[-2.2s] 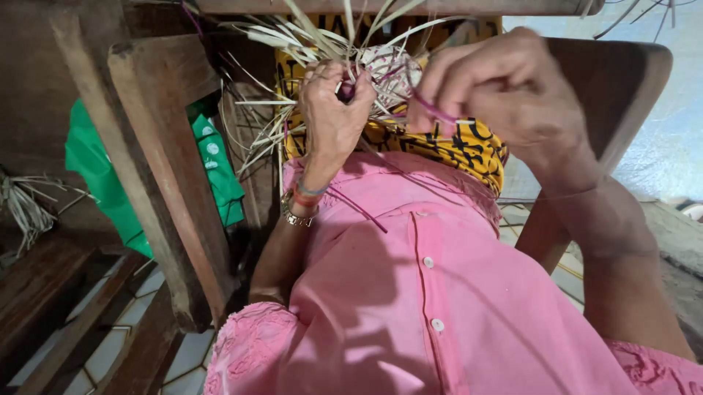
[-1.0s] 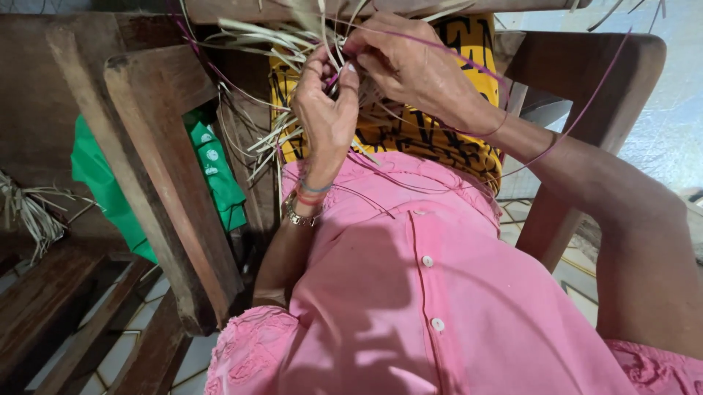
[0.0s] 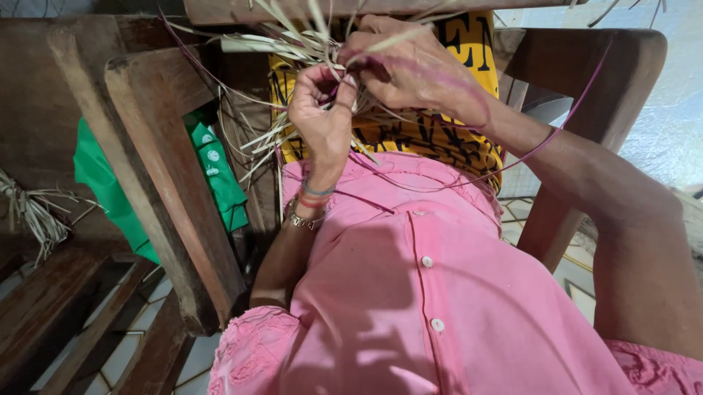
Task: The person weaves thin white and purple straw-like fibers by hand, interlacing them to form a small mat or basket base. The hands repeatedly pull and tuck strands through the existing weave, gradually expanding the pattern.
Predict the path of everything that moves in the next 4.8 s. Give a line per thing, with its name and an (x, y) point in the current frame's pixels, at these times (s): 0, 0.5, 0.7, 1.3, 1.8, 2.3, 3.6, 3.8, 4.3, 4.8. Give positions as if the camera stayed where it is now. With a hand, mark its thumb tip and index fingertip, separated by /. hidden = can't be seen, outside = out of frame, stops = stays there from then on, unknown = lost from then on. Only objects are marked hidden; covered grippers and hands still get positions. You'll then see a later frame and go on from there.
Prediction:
left hand: (346, 79)/(336, 75) (339, 74)/(330, 71) (342, 87)/(334, 82) (317, 91)/(315, 75) (330, 98)/(320, 107) (340, 108)/(344, 99) (351, 88)/(351, 102) (354, 85)/(351, 88) (353, 88)/(355, 89) (356, 91)/(357, 82)
right hand: (370, 70)/(350, 60) (346, 71)/(343, 71) (349, 72)/(341, 74) (343, 77)/(328, 52) (339, 92)/(335, 89) (354, 67)/(351, 74) (368, 52)/(391, 50) (366, 36)/(390, 38) (366, 59)/(362, 57) (363, 67)/(366, 61)

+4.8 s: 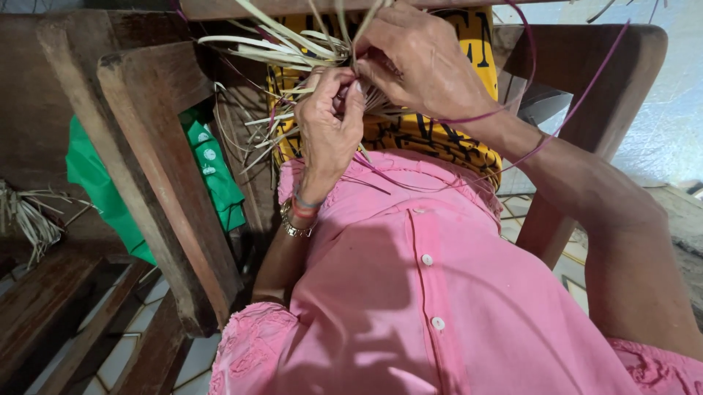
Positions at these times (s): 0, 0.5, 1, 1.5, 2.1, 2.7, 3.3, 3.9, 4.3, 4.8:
white and purple straw weaving: (356, 68) (358, 64) (360, 63) (357, 67) (371, 70) (373, 75) (370, 64) (344, 74) (334, 74) (336, 74)
left hand: (354, 87)/(356, 77) (351, 80)/(357, 86) (350, 78)/(352, 77) (353, 79)/(352, 80) (366, 92)/(367, 91) (377, 88)/(371, 95) (365, 73)/(351, 101) (338, 94)/(332, 107) (331, 94)/(325, 110) (334, 92)/(330, 98)
right hand: (361, 62)/(364, 55) (364, 82)/(377, 89) (375, 81)/(390, 76) (365, 75)/(367, 82) (413, 56)/(403, 50) (393, 70)/(391, 69) (375, 87)/(405, 96) (368, 101)/(350, 85) (346, 95)/(335, 78) (351, 83)/(335, 73)

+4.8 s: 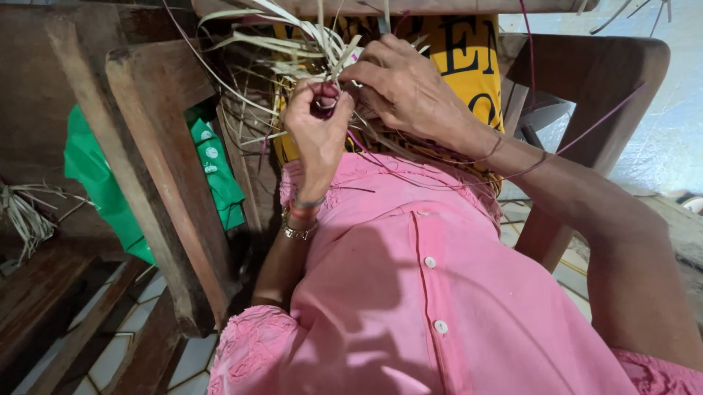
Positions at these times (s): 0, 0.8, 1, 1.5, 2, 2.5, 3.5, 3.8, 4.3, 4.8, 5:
white and purple straw weaving: (346, 75) (357, 77) (356, 79) (350, 73) (346, 75) (350, 75) (358, 79) (364, 79) (358, 78) (358, 79) (364, 78)
left hand: (343, 93)/(339, 99) (353, 95)/(343, 97) (352, 106)/(351, 96) (344, 90)/(332, 110) (338, 98)/(334, 107) (338, 110)/(341, 109) (356, 102)/(351, 104) (356, 100)/(351, 107) (349, 102)/(347, 106) (352, 106)/(349, 106) (352, 115)/(352, 97)
right hand: (361, 84)/(346, 73) (360, 81)/(359, 79) (353, 84)/(353, 75) (344, 118)/(337, 70) (363, 107)/(340, 75) (350, 94)/(351, 93) (374, 88)/(377, 87) (375, 72)/(386, 89) (363, 91)/(356, 89) (365, 85)/(370, 88) (383, 91)/(371, 97)

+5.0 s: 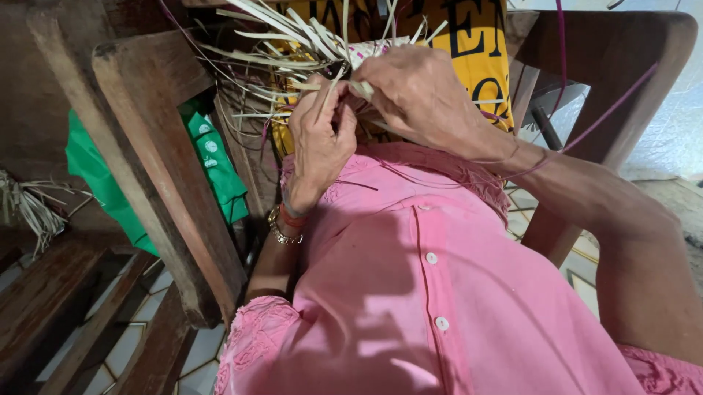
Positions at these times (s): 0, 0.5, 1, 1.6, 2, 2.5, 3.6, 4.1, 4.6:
white and purple straw weaving: (358, 64) (365, 66) (364, 66) (353, 66) (350, 69) (357, 69) (338, 54) (331, 66) (329, 62)
left hand: (347, 103)/(347, 84) (350, 86)/(351, 89) (359, 95)/(360, 90) (350, 102)/(347, 81) (345, 91)/(359, 88) (349, 90)/(342, 105) (337, 68)/(327, 70) (306, 67)/(319, 82) (331, 82)/(341, 78)
right hand: (378, 78)/(365, 84) (365, 112)/(382, 100) (371, 76)/(374, 97) (369, 73)/(365, 74) (371, 89)/(370, 98) (351, 5)/(352, 3) (343, 57)/(346, 61) (340, 78)/(330, 76) (341, 74)/(334, 74)

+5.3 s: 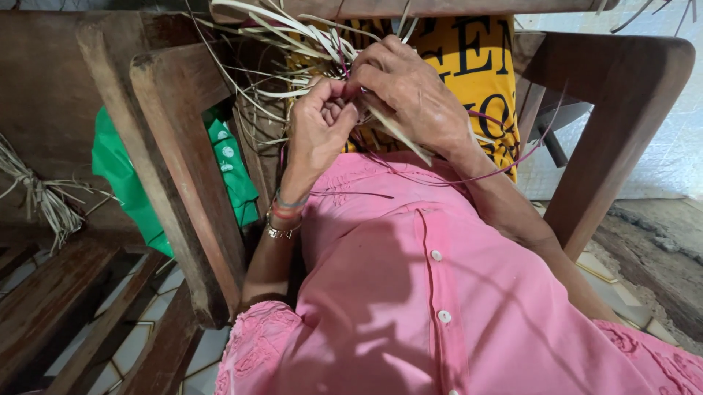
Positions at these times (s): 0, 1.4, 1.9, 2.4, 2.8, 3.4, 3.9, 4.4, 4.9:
white and purple straw weaving: (349, 77) (364, 77) (362, 73) (360, 78) (371, 73) (380, 71) (380, 62) (376, 58) (372, 56)
left hand: (354, 108)/(353, 103) (362, 91)/(357, 102) (359, 94)/(359, 98) (356, 98)/(360, 98) (362, 91)/(369, 99) (368, 88)/(366, 86) (374, 83)/(375, 81) (375, 85)/(374, 81) (361, 88)/(354, 103)
right hand: (355, 91)/(352, 90) (376, 44)/(403, 45) (361, 74)/(366, 67) (361, 79)/(367, 81) (377, 92)/(375, 97) (388, 104)/(392, 98) (389, 89)/(386, 83) (387, 76)/(391, 88) (390, 29)/(388, 45)

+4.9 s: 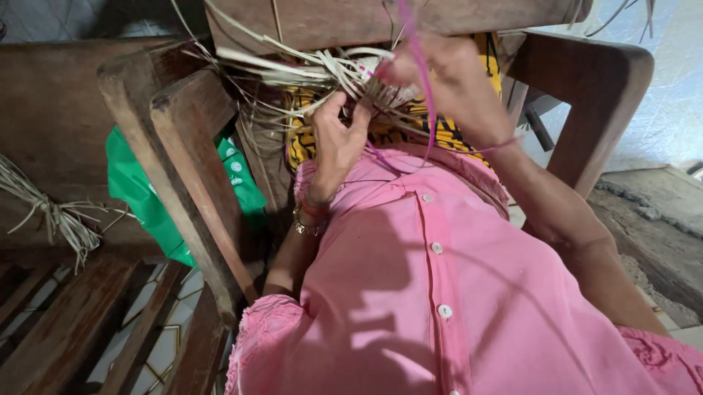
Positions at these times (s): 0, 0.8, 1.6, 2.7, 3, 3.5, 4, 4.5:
white and purple straw weaving: (369, 81) (361, 78) (355, 78) (358, 70) (350, 78) (349, 90) (351, 92) (359, 89)
left hand: (359, 105)/(354, 119) (357, 98)/(362, 92) (362, 88)/(362, 80) (355, 83)/(346, 86) (351, 102)/(355, 90) (352, 107)/(346, 110) (342, 118)/(354, 109) (360, 112)/(361, 109)
right hand: (386, 66)/(384, 77) (367, 99)/(375, 92) (364, 67)/(363, 72) (363, 71)/(359, 76) (356, 81)/(350, 78) (362, 109)/(344, 91) (352, 103)/(354, 101) (369, 83)/(367, 85)

